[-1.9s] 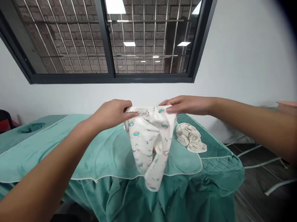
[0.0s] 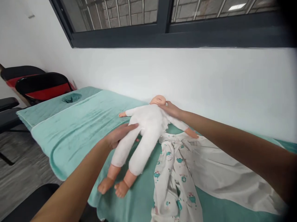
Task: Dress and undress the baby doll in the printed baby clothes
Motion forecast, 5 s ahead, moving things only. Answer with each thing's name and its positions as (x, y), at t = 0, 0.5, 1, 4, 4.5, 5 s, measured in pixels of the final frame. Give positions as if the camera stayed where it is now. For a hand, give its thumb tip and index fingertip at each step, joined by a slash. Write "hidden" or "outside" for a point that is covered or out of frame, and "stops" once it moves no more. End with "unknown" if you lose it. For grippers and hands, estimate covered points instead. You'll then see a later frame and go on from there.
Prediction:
white baby pants with teal print: (175, 182) (175, 182) outside hidden hidden hidden
white baby garment: (227, 173) (227, 173) (247, 191) hidden hidden hidden
left hand: (140, 125)/(142, 128) (138, 134)/(134, 132) unknown
right hand: (156, 105)/(159, 104) (189, 126)/(194, 128) (242, 187)/(228, 178) outside unknown

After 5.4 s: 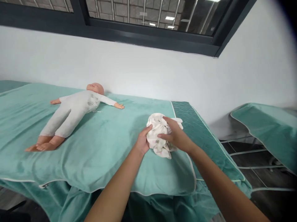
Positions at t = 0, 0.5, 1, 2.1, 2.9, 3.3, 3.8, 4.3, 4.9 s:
cream long-sleeved baby wrap shirt: (159, 131) (162, 132) (166, 136) (139, 133) (144, 149) (140, 145) (144, 127) stops
cream baby pants with faint print: hidden (184, 128) (234, 132) (203, 149) stops
left hand: (153, 126)/(158, 124) (145, 122)/(149, 122) (144, 122)/(148, 122) (127, 100)/(135, 94) (122, 125)/(124, 119) (128, 127)/(128, 121) (134, 115)/(133, 108) (135, 119)/(137, 119) (120, 138)/(124, 135)
right hand: (160, 135)/(163, 119) (186, 125)/(188, 122) (250, 125)/(277, 119) (162, 102)/(156, 100) (158, 131)/(153, 122) (145, 132)/(147, 126) (149, 117)/(153, 110) (149, 117)/(153, 112) (142, 130)/(142, 123)

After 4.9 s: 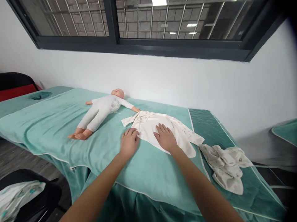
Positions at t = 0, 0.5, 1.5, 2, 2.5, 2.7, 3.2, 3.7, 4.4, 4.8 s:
left hand: (135, 137)/(139, 135) (123, 124)/(124, 124) (124, 118)/(120, 110) (117, 116)/(122, 112) (125, 123)/(126, 122) (132, 139)/(133, 135) (121, 132)/(117, 127) (138, 138)/(137, 141) (136, 136)/(135, 140) (136, 136)/(135, 140)
right hand: (156, 132)/(156, 126) (150, 128)/(151, 123) (146, 123)/(146, 120) (147, 120)/(146, 118) (147, 117)/(148, 118) (151, 118)/(151, 118) (145, 119)/(144, 112) (141, 130)/(142, 123) (192, 132)/(196, 133) (193, 125)/(192, 121)

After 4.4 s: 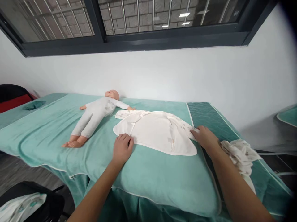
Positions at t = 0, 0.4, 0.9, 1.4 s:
right hand: (192, 128)/(197, 128) (192, 121)/(190, 116) (177, 115)/(178, 117) (180, 117)/(182, 117)

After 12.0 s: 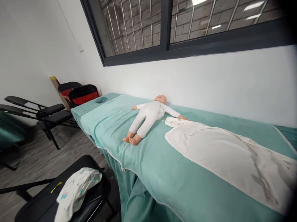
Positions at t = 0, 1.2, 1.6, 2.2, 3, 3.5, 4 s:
baby doll: (151, 113) (151, 113) (151, 113) (153, 110) (224, 143) (225, 150) (229, 151)
cream long-sleeved baby wrap shirt: (225, 157) (225, 157) (225, 157) (225, 157) (225, 157) (225, 157) (191, 146)

